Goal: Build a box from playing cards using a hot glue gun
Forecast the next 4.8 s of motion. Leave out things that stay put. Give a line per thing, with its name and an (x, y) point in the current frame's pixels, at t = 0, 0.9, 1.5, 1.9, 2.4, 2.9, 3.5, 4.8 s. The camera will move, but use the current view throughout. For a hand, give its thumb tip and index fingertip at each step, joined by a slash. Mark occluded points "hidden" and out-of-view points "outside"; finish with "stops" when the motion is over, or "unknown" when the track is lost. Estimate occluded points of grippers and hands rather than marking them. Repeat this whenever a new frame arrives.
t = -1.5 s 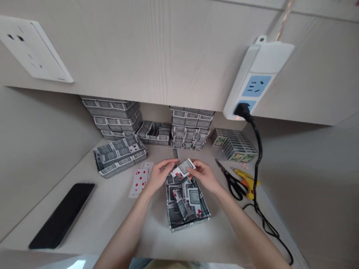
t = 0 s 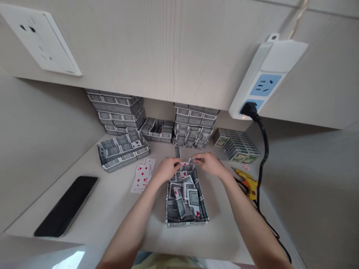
right hand: (195, 161)/(190, 160) (191, 163)/(186, 162) (188, 163)/(184, 163) (186, 164)/(183, 164) (192, 163)/(189, 164) (192, 163)/(189, 163) (195, 165)/(192, 166) (195, 170)/(190, 167)

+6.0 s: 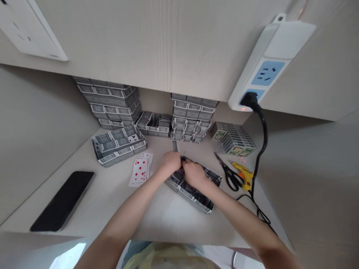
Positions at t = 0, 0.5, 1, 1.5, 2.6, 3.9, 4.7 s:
folded playing card piece: hidden (185, 173) (205, 153) (189, 152) (188, 152) (181, 154) (179, 155)
left hand: (180, 161)/(179, 160) (175, 160)/(176, 158) (178, 154)/(180, 153) (176, 155)/(178, 156) stops
right hand: (188, 171)/(184, 168) (188, 172)/(188, 175) (206, 156)/(213, 142) (191, 154)/(192, 151) (190, 151)/(187, 149) (181, 155)/(182, 157) (180, 156)/(178, 158)

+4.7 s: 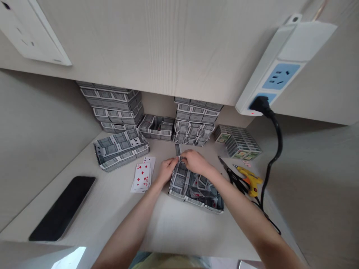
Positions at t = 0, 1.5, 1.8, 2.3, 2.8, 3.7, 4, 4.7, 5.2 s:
folded playing card piece: (183, 160) (184, 160) (190, 163) (193, 166) stops
left hand: (178, 159)/(178, 167) (179, 158)/(185, 158) (183, 160)/(186, 164) (193, 166)/(195, 164) (192, 163)/(195, 165) (190, 166)/(195, 169) stops
right hand: (184, 161)/(182, 163) (188, 162)/(184, 164) (196, 166)/(193, 165) (197, 169)/(194, 168) (199, 168)/(197, 170) (200, 168)/(200, 170) stops

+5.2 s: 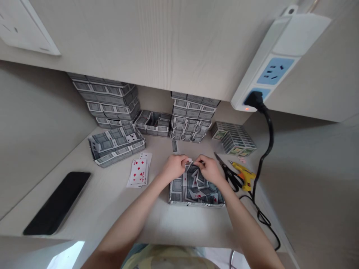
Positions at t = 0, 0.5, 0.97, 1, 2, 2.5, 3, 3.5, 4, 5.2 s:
playing-card box holding card pieces: (196, 185) (196, 186) (196, 186) (196, 186) (196, 186) (196, 186) (198, 185) (189, 195) (184, 192) (190, 188)
left hand: (187, 161)/(190, 163) (186, 168)/(188, 168) (185, 165)/(189, 167) (185, 165)/(189, 167) (176, 157)/(182, 161) (179, 165)/(182, 165) (175, 163)/(179, 166) (185, 170)/(185, 160) (184, 161)/(186, 159) (172, 157)/(178, 157)
right hand: (196, 163)/(196, 166) (196, 163)/(196, 166) (195, 165)/(194, 168) (195, 165)/(193, 168) (205, 161)/(201, 163) (218, 164)/(206, 165) (215, 168)/(207, 162) (196, 164)/(190, 161) (190, 159)/(183, 160) (201, 156)/(198, 155)

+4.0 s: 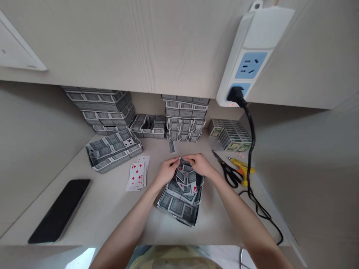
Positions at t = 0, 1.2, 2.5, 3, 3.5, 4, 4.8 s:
playing-card box holding card pieces: (181, 192) (187, 187) (187, 189) (186, 188) (186, 188) (185, 187) (184, 185)
left hand: (180, 161)/(183, 158) (168, 158)/(175, 157) (169, 162)/(174, 159) (170, 162)/(173, 160) (169, 163)/(173, 160) (165, 163)/(169, 161) (150, 177)/(136, 165)
right hand: (185, 159)/(179, 160) (195, 155)/(193, 154) (187, 164)/(183, 159) (182, 205)/(174, 173) (183, 214)/(171, 182) (183, 180)/(175, 176) (193, 173)/(197, 159)

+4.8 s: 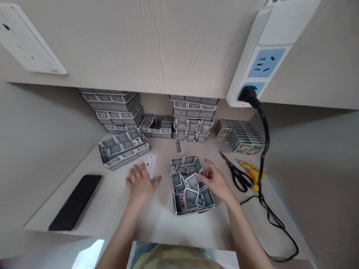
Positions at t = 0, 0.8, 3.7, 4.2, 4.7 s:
strip of joined gray playing cards: (123, 142) (123, 142) (124, 141) (127, 140) (117, 124)
left hand: (157, 176)/(144, 164) (153, 174)/(148, 161) (128, 153)/(127, 145) (128, 145)/(124, 141) (118, 130)/(111, 126)
right hand: (200, 174)/(204, 160) (200, 174)/(200, 168) (203, 177)/(202, 167) stops

